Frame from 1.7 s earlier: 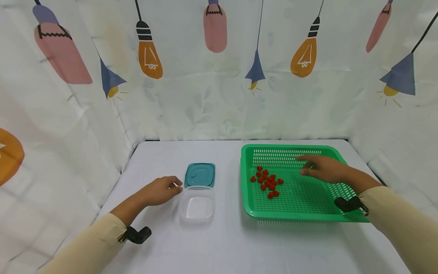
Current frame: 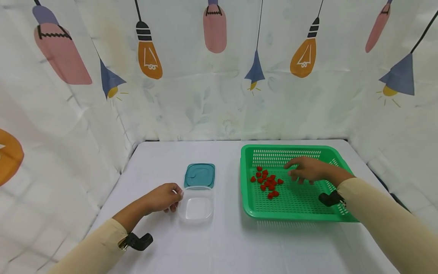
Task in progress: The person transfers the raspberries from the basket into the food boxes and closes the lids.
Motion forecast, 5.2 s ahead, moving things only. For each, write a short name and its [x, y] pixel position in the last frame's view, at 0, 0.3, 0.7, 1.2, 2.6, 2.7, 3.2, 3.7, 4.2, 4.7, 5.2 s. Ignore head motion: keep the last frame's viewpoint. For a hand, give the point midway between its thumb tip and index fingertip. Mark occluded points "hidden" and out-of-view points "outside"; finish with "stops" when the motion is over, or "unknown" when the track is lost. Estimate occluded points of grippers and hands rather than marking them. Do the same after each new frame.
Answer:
red raspberry: [280, 181] [280, 181] [280, 181] [280, 181] [280, 182] [280, 182] [279, 182] [280, 176] [281, 170] [280, 165] [274, 162]
right hand: [281, 173] [278, 175] [277, 177] [276, 180] [274, 184] [274, 184] [274, 184] [275, 179] [276, 172] [274, 166] [268, 164]

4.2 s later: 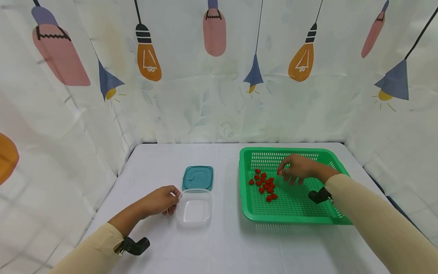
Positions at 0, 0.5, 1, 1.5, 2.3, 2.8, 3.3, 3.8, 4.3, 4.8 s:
red raspberry: [280, 173] [278, 168] [273, 164] [268, 162] [256, 158] [248, 158] [239, 160] [228, 163] [220, 167] [210, 173]
right hand: [274, 175] [272, 169] [267, 167] [262, 164] [250, 160] [242, 161] [233, 162] [222, 165] [214, 171] [203, 177]

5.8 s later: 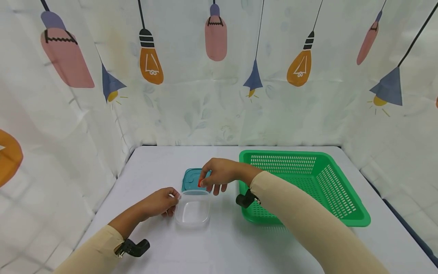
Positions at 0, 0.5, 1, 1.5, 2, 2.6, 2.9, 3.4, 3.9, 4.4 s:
red raspberry: [201, 184] [198, 202] stops
right hand: [193, 188] [195, 185] [211, 175] [229, 171] [246, 175] [261, 182] [265, 187] [270, 195] [269, 198] [270, 199]

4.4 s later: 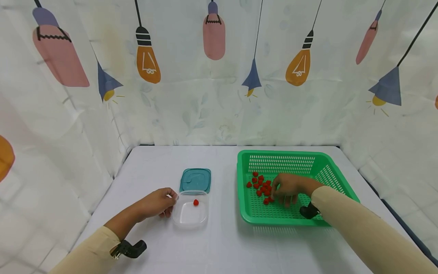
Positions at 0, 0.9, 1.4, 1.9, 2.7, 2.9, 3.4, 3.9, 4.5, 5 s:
red raspberry: [272, 200] [271, 199] [273, 191] [273, 183] [270, 172] [268, 168] [264, 164] [255, 160] [242, 160] [235, 161]
right hand: [268, 199] [267, 202] [267, 194] [267, 186] [265, 172] [264, 170] [259, 166] [250, 162] [237, 161] [229, 163]

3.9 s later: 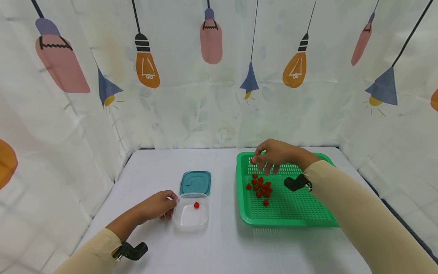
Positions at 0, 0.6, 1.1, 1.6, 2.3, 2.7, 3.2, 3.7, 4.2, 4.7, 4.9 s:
red raspberry: [253, 161] [241, 161] [233, 163] [225, 165] [215, 171] [208, 175] [202, 180] [198, 183] [182, 215] stops
right hand: [248, 163] [236, 162] [228, 164] [219, 167] [209, 172] [202, 176] [194, 182] [190, 186] [197, 182] [218, 176] [224, 174]

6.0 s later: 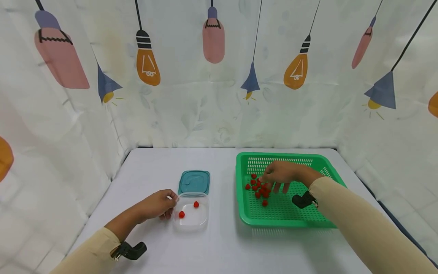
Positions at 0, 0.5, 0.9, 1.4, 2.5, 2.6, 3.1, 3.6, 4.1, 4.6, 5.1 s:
red raspberry: [265, 203] [265, 203] [265, 203] [265, 203] [265, 203] [265, 203] [265, 203] [264, 203] [264, 201] [265, 192] [266, 184]
right hand: [257, 184] [262, 192] [262, 197] [261, 200] [262, 203] [262, 203] [261, 204] [261, 204] [260, 202] [259, 193] [260, 183]

